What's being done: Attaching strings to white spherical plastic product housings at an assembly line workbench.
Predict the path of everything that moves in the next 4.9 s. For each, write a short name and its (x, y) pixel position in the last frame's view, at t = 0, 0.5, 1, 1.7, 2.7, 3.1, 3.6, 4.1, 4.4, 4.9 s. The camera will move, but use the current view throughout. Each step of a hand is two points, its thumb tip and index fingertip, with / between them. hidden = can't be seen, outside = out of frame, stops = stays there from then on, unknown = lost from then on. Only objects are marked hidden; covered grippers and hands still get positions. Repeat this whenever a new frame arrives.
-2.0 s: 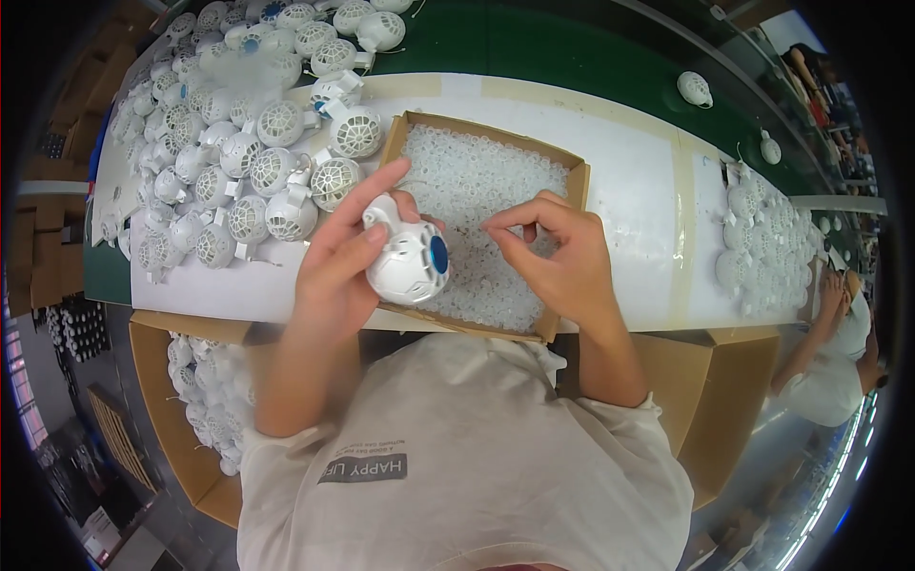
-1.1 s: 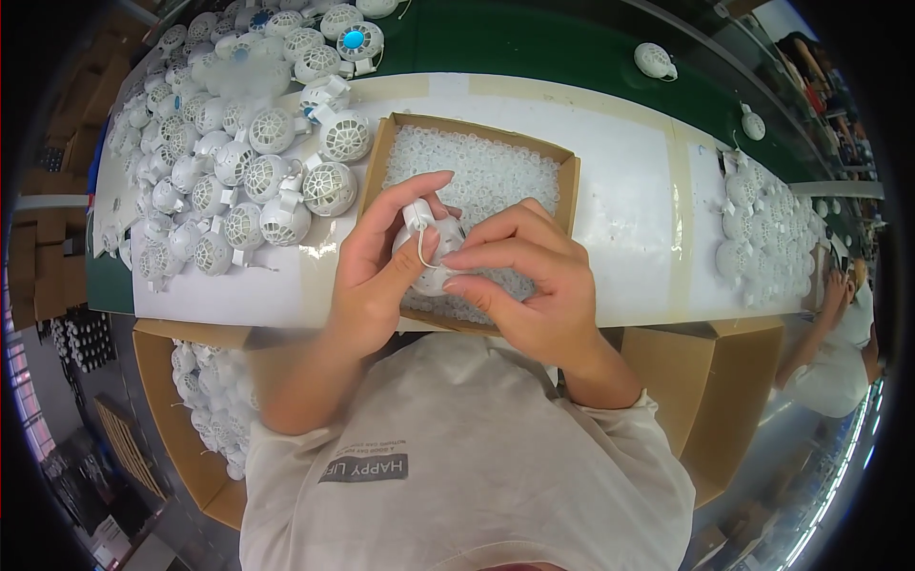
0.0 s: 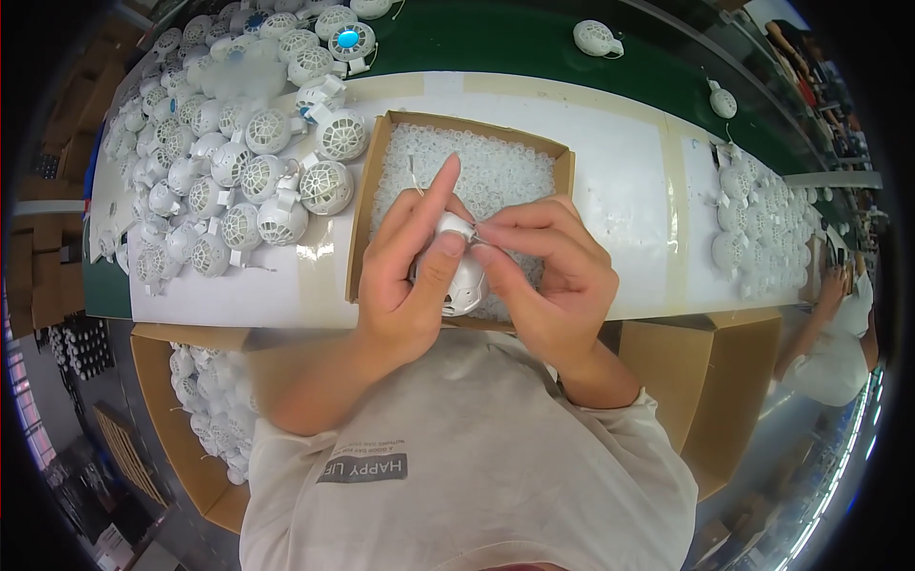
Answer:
white spherical plastic housing: (452, 271) (476, 276) (444, 286) hidden hidden hidden hidden hidden hidden hidden
white spherical plastic housing: hidden hidden hidden (121, 309) (126, 305) (256, 231) (335, 258) (350, 278) stops
left hand: (459, 234)/(457, 164) (472, 241)/(478, 182) (452, 245)/(464, 190) (183, 396)/(164, 362) (128, 320)/(107, 288) (211, 257)/(225, 182) (322, 237)/(345, 200) (361, 270)/(376, 250) (381, 280)/(385, 254) (381, 287)/(390, 263)
right hand: (484, 253)/(491, 229) (490, 257)/(495, 235) (469, 247)/(469, 235) (419, 263)/(403, 241) (447, 243)/(436, 235) (458, 238)/(452, 230) (424, 233)/(417, 207) (404, 242)/(399, 219) (418, 236)/(407, 222) (420, 248)/(413, 227)

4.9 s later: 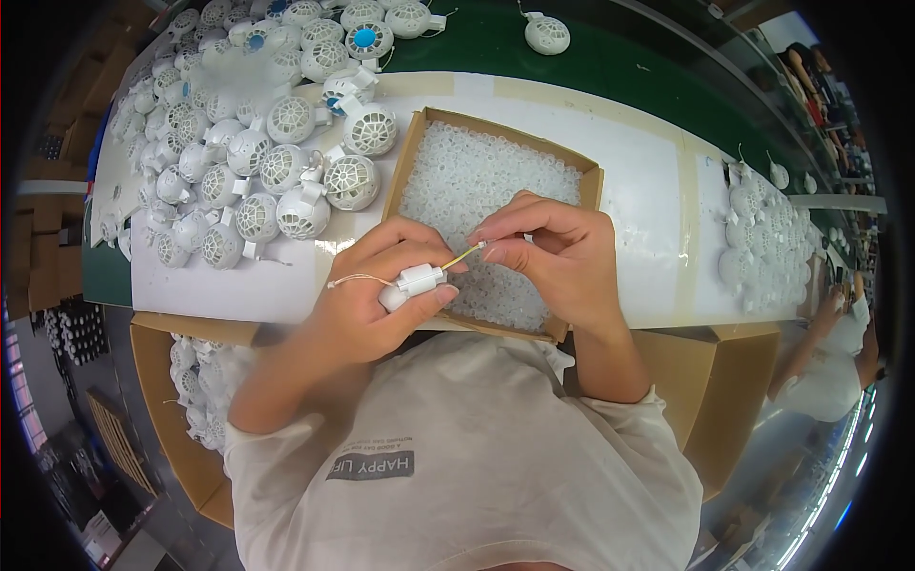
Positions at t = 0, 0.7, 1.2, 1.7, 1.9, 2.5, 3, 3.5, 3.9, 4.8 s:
white spherical plastic housing: (412, 284) (419, 314) (429, 335) (514, 226) (469, 246) (402, 244) (362, 256) (372, 268) (385, 278) (378, 275)
left hand: (442, 292)/(453, 267) (442, 314)/(444, 283) (432, 267)/(480, 312) (509, 222)/(492, 154) (491, 223)/(456, 144) (383, 225)/(389, 185) (337, 226)/(349, 204) (387, 266)/(360, 239) (406, 278)/(377, 252) (418, 273)/(402, 258)
right hand: (484, 255)/(481, 233) (442, 295)/(438, 280) (450, 288)/(441, 280) (568, 223)/(569, 218) (569, 247)/(573, 238) (491, 241)/(489, 219) (457, 260)/(450, 250) (452, 267)/(457, 250) (445, 281)/(456, 266) (457, 270)/(466, 260)

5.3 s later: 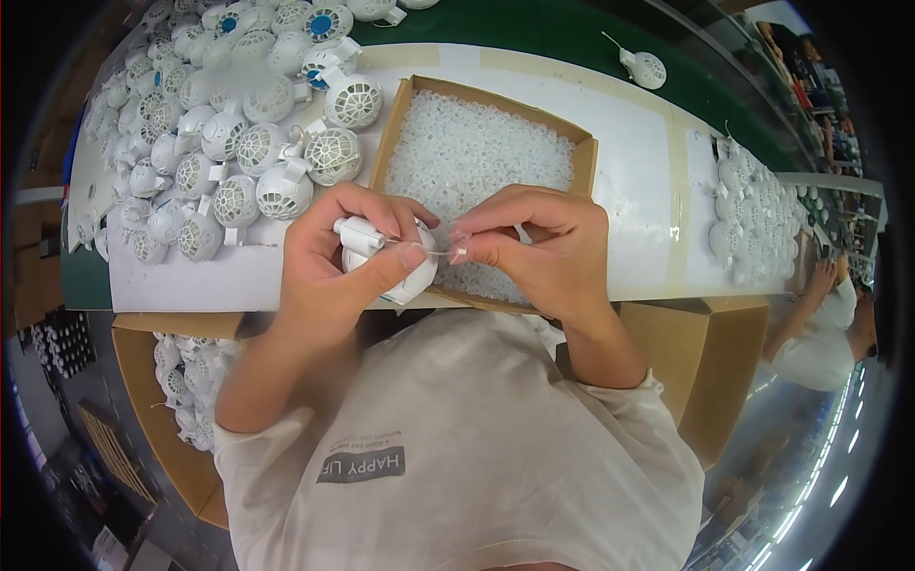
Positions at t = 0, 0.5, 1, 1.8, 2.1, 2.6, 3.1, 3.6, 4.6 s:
white spherical plastic housing: (389, 260) (386, 250) (409, 256) (409, 341) (412, 333) (311, 396) hidden hidden hidden
white spherical plastic housing: (149, 244) (149, 244) (149, 244) (149, 244) (149, 244) (149, 244) (149, 244) (139, 283) (357, 257)
left hand: (419, 258)/(392, 229) (415, 244)/(386, 220) (416, 251)/(416, 183) (400, 279)/(447, 222) (412, 292)/(449, 220) (310, 378)/(311, 296) (131, 331)/(106, 299) (125, 305)/(114, 278) (367, 290)/(378, 182)
right hand: (463, 248)/(468, 230) (449, 252)/(454, 227) (432, 262)/(435, 237) (434, 296)/(431, 276) (439, 286)/(444, 281) (354, 347)/(341, 332) (422, 248)/(424, 237) (447, 249)/(435, 243) (447, 250)/(431, 225)

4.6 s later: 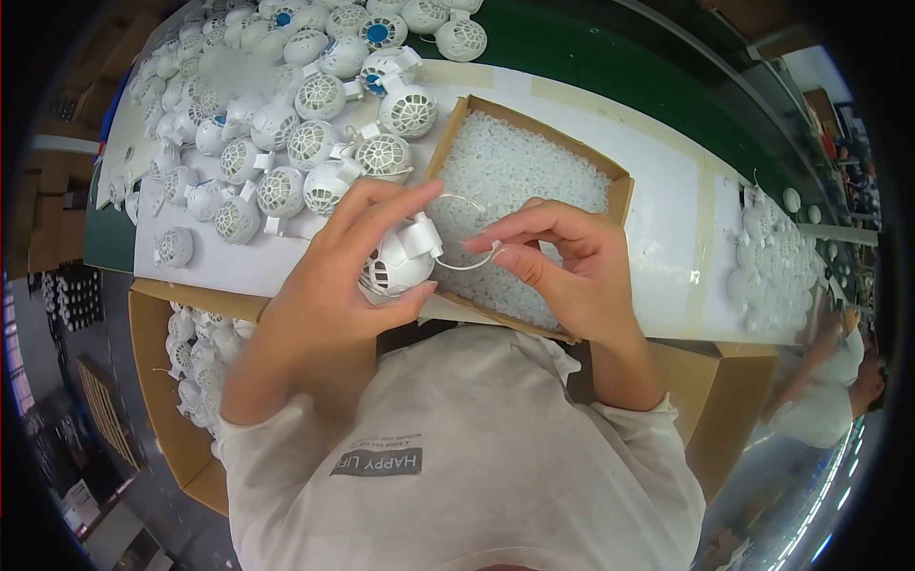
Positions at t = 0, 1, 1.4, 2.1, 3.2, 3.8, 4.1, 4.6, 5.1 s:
white spherical plastic housing: (396, 261) (421, 287) (428, 301) (372, 272) (377, 281) (386, 284) (389, 283) (392, 283) (397, 301)
left hand: (418, 288)/(444, 192) (448, 294)/(420, 199) (437, 313)/(413, 202) (320, 222)/(378, 173) (346, 250)/(396, 195) (381, 270)/(415, 217) (389, 265)/(417, 204) (400, 289)/(411, 205) (403, 335)/(398, 240)
right hand: (498, 260)/(487, 236) (438, 267)/(444, 245) (441, 255)/(440, 247) (478, 212)/(481, 202) (449, 230)/(445, 218) (442, 238)/(434, 214) (437, 238)/(430, 221) (433, 252)/(422, 233) (407, 276)/(400, 262)

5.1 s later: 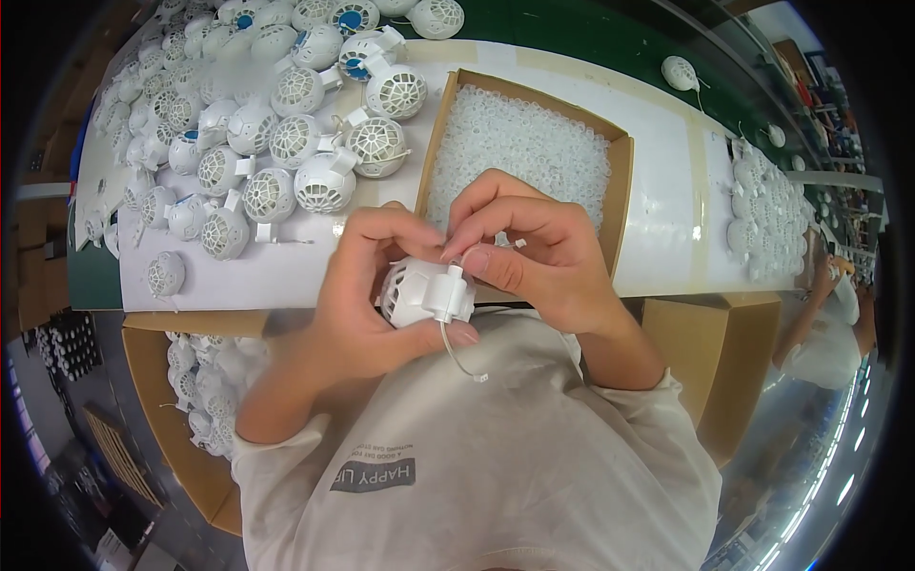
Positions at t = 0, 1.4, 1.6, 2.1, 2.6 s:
white spherical plastic housing: (423, 295) (232, 421) hidden hidden hidden
white spherical plastic housing: (167, 273) (167, 273) (167, 273) (157, 282) (364, 299)
left hand: (466, 335)/(447, 227) (257, 443)/(235, 377) (192, 442)/(162, 403) (151, 316)/(129, 303) (308, 274)/(345, 212)
right hand: (461, 268)/(452, 253) (439, 274)/(436, 251) (455, 259)/(454, 241) (489, 271)/(494, 257) (515, 235)/(516, 212)

